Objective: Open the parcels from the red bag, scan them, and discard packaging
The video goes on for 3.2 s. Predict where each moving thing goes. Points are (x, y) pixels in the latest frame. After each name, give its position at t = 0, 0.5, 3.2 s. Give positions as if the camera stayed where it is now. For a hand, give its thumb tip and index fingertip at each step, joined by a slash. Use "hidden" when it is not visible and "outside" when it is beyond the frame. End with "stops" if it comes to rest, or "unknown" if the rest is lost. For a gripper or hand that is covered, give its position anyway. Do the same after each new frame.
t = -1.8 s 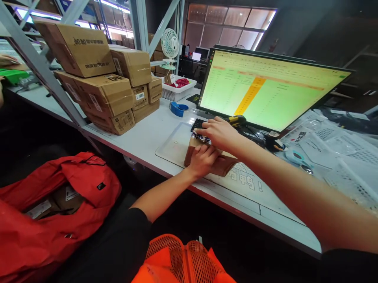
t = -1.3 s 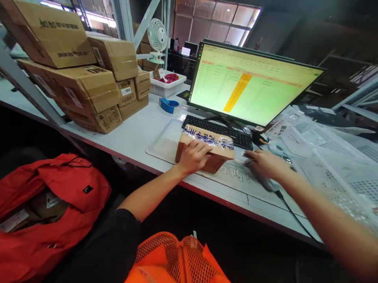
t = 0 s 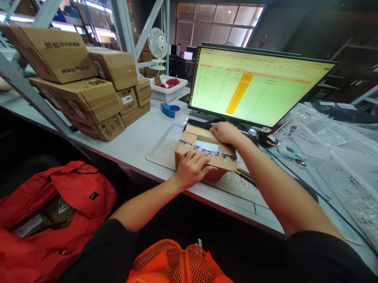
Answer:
white product box: (207, 147) (217, 146) (185, 146)
left hand: (213, 163)/(210, 157) (206, 156)/(208, 149) (184, 159)/(180, 154)
right hand: (211, 130)/(212, 135) (209, 134)/(209, 140) (290, 196)/(294, 186)

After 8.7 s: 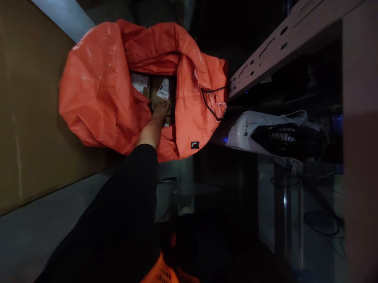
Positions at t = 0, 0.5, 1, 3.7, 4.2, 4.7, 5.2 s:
left hand: (167, 111)/(169, 105) (160, 112)/(158, 93) unknown

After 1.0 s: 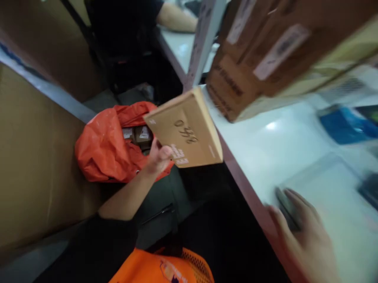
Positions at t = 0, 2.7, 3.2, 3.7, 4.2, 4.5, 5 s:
small cardboard box with clear tape: (185, 130) outside outside outside outside outside outside
left hand: (169, 147)/(174, 129) outside outside outside outside outside outside

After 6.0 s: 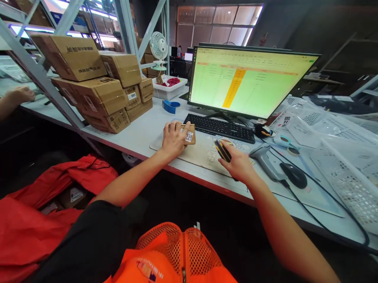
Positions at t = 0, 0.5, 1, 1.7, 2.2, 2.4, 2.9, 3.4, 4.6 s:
yellow and black utility knife: (223, 152) (205, 139) (207, 152) (216, 153) (233, 158) (230, 156) (231, 159) stops
small cardboard box with clear tape: (184, 134) (185, 137) (181, 136) (194, 150) (197, 150) (199, 150) (199, 147) (202, 150) (197, 150)
clear plastic bag: hidden hidden hidden hidden hidden hidden (199, 143) hidden (198, 134)
left hand: (184, 144)/(189, 123) (189, 144)/(195, 127) (187, 147)/(184, 123) (188, 156)/(186, 130) (194, 152)/(190, 132) (201, 156)/(199, 145) (199, 156)/(197, 149) (198, 147)/(201, 143) (201, 120)/(202, 121)
right hand: (220, 159)/(220, 140) (208, 148)/(203, 129) (209, 157)/(200, 139) (225, 158)/(209, 149) (234, 160)/(228, 150) (228, 157)/(226, 150) (203, 133)/(204, 137) (205, 132)/(205, 141) (206, 131)/(206, 141)

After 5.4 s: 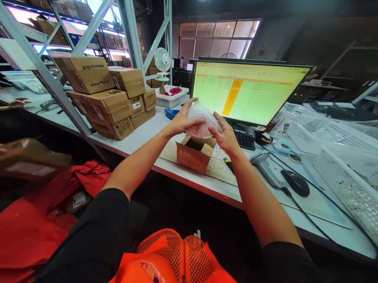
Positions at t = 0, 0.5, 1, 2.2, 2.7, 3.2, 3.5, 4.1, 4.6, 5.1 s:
small cardboard box with clear tape: (196, 153) hidden hidden (221, 160) hidden hidden hidden hidden hidden hidden
clear plastic bag: (201, 120) (172, 136) (179, 138) (175, 144) (175, 144) (175, 144) (191, 141) (178, 141) (183, 143) (198, 136)
small bottle with white cap: hidden hidden hidden (216, 156) (201, 153) (202, 153) (217, 156) (205, 149) (223, 145) (222, 146)
left hand: (201, 119)/(195, 99) (164, 130)/(166, 133) (172, 135)/(168, 134) (221, 165)/(224, 160) (203, 157)/(198, 151) (204, 157)/(201, 149) (190, 145)/(189, 141) (177, 144)/(173, 137) (173, 140)/(173, 142) (205, 119)/(205, 119)

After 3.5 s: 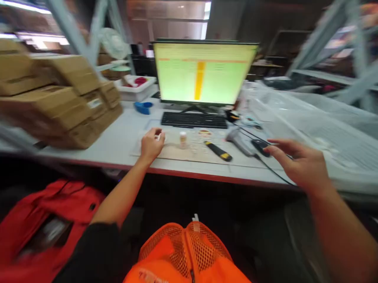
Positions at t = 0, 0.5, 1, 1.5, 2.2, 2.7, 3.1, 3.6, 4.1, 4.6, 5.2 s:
grey barcode scanner: (240, 141) (240, 141) (240, 141) (240, 141) (240, 141) (240, 141) (217, 134) (213, 125) (179, 147) (180, 142) (181, 130)
clear plastic bag: (156, 134) (143, 138) (150, 139) (161, 127) (207, 131) hidden hidden hidden hidden hidden hidden
round white jar with blue label: hidden hidden hidden hidden (168, 140) (168, 140) (165, 140) (167, 141) (173, 141) (168, 144) (166, 150)
small bottle with white cap: (183, 140) (171, 138) (186, 129) (185, 130) (184, 131) (184, 131) (184, 131) (184, 131) (184, 131) (184, 131) hidden
left hand: (153, 138)/(152, 135) (140, 141)/(133, 136) (134, 139)/(136, 141) (160, 107)/(161, 107) (168, 113)/(168, 115) (173, 146)/(169, 135) (158, 129)/(166, 136) (169, 141)/(165, 135) (175, 146)/(175, 134) (170, 143)/(169, 136) (173, 136)/(172, 131)
right hand: (262, 142)/(260, 136) (168, 138)/(171, 136) (180, 131)/(187, 123) (179, 133)/(180, 125) (206, 129)/(207, 134) unknown

